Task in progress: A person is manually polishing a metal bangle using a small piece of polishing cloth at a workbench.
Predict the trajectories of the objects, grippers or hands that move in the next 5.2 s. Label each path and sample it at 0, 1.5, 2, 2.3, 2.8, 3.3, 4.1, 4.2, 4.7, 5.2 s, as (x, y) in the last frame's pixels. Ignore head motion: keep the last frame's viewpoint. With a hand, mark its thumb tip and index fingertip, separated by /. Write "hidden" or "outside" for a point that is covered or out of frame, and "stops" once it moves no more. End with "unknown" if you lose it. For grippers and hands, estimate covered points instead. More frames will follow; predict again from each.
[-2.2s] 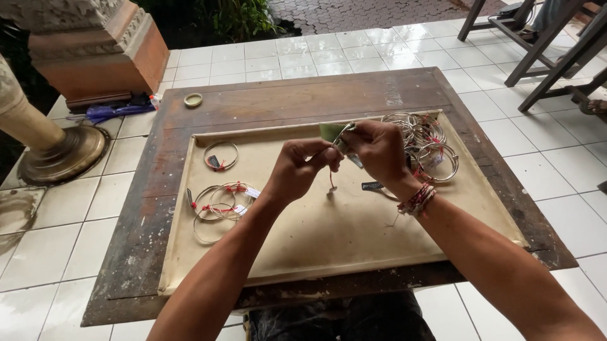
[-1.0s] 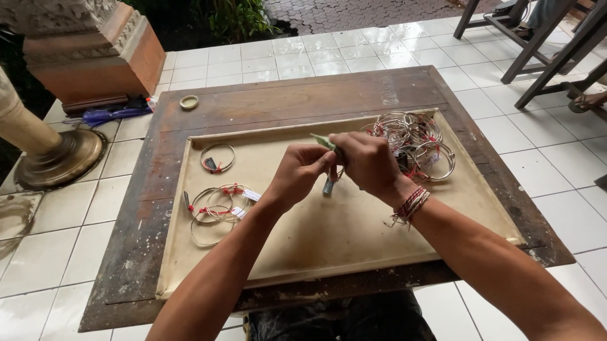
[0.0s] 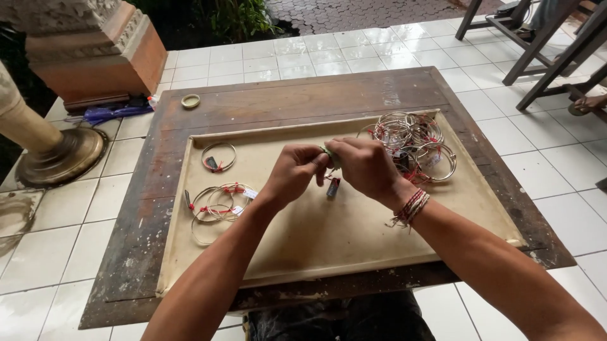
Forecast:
green polishing cloth: (330, 153) (341, 158) (343, 169) (344, 171) (336, 174) (337, 169) (363, 126) (378, 127) (388, 129) (419, 100)
silver bangle with tag: (330, 165) (331, 156) (331, 164) (332, 165) (328, 164) (324, 156) (357, 127) (370, 136) (373, 142) (373, 142)
silver bangle with tag: (219, 157) (219, 157) (219, 157) (219, 157) (219, 157) (219, 157) (219, 157) (219, 157) (219, 157) (247, 152)
left hand: (328, 156)/(331, 168) (316, 146)/(326, 159) (323, 158)/(330, 165) (328, 163)/(332, 171) (325, 163)/(329, 171) (310, 138)/(319, 147) (294, 125)/(299, 119) (283, 117)/(289, 114) (259, 108)/(266, 106) (239, 154)/(233, 150)
right hand: (332, 151)/(324, 148) (345, 148)/(341, 148) (343, 162)/(342, 163) (343, 162)/(341, 164) (335, 165)/(331, 167) (339, 157)/(335, 164) (367, 119)/(361, 119) (372, 112)/(366, 114) (395, 108)/(392, 105) (432, 73)/(430, 82)

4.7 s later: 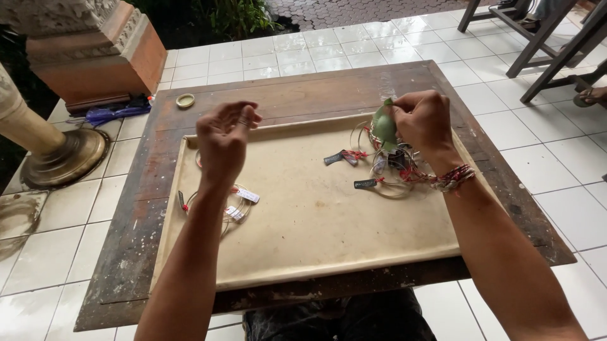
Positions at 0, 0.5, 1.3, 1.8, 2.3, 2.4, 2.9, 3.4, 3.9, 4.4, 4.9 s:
green polishing cloth: (384, 126) (415, 96) (356, 127) (326, 143) (323, 165) (327, 167) (330, 151) (333, 172) (337, 170) (335, 182) (336, 173)
silver bangle with tag: (201, 158) (233, 153) (273, 146) (300, 161) (310, 166) (311, 169) (321, 164) (315, 165) (317, 166) (322, 171) (320, 165)
left hand: (250, 108)/(258, 105) (234, 154)/(228, 151) (268, 144)/(271, 145) (295, 158)/(297, 158) (304, 158)/(308, 159) (307, 159)/(310, 160) (316, 153)/(322, 164) (312, 154)/(315, 167) (315, 156)/(318, 176) (320, 174)/(324, 185) (318, 162)/(323, 172)
right hand: (391, 105)/(388, 102) (427, 69)/(425, 77) (362, 112)/(362, 110) (334, 136)/(324, 142) (329, 160)/(318, 157) (329, 161)/(321, 159) (333, 139)/(326, 138) (332, 155)/(328, 166) (330, 159)/(329, 170) (327, 170)/(326, 179) (327, 163)/(330, 175)

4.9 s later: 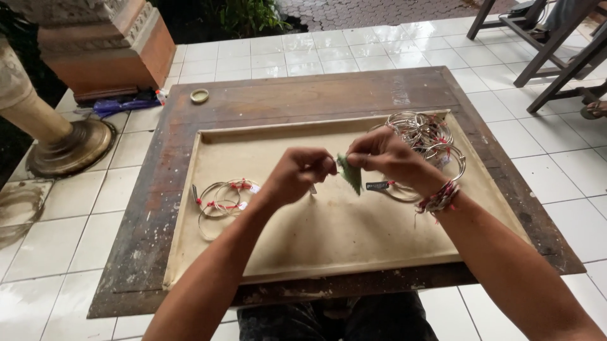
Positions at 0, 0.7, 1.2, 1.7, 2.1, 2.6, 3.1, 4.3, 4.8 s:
green polishing cloth: (350, 173) (358, 166) (353, 176) (351, 190) (355, 168) (354, 168) (355, 164) (357, 162) (354, 166)
silver bangle with tag: (337, 165) (344, 160) (334, 166) (337, 174) (337, 160) (337, 160) (338, 160) stops
left hand: (330, 162)/(335, 172) (332, 157)/(338, 172) (323, 163)/(327, 179) (326, 177)/(333, 185) (323, 156)/(331, 168) (331, 155)/(336, 164) (329, 156)/(334, 170) (334, 157)/(342, 159) (332, 158)/(337, 169)
right hand: (342, 163)/(344, 175) (363, 151)/(359, 162) (351, 164)/(348, 173) (339, 177)/(343, 188) (357, 157)/(350, 166) (350, 155)/(346, 164) (356, 147)/(350, 157) stops

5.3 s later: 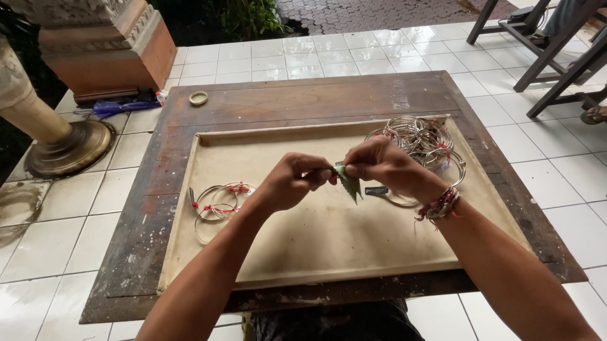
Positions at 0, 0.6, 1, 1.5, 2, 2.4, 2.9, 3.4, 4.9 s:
left hand: (329, 172)/(336, 181) (326, 171)/(332, 180) (326, 166)/(334, 173) (330, 162)/(334, 159) (325, 163)/(332, 163) (326, 167)/(331, 166) (322, 165)/(331, 168) (332, 169)/(338, 170) (335, 170)/(339, 179)
right hand: (345, 169)/(341, 176) (348, 171)/(344, 179) (360, 161)/(354, 171) (353, 159)/(350, 168) (352, 164)/(346, 170) (356, 159)/(349, 167) (352, 165)/(345, 170) (348, 172)/(343, 178) (354, 165)/(354, 175)

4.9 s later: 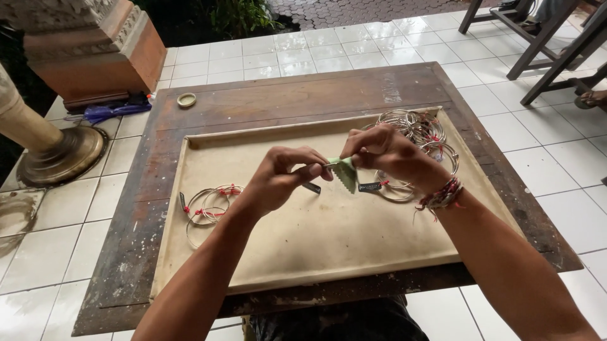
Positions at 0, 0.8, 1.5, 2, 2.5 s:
left hand: (326, 167)/(331, 177) (325, 166)/(333, 173) (335, 180)/(336, 194) (315, 157)/(328, 164) (329, 168)/(327, 176)
right hand: (346, 162)/(346, 172) (357, 154)/(358, 170) (336, 174)/(341, 188) (358, 149)/(352, 164) (337, 160)/(337, 174)

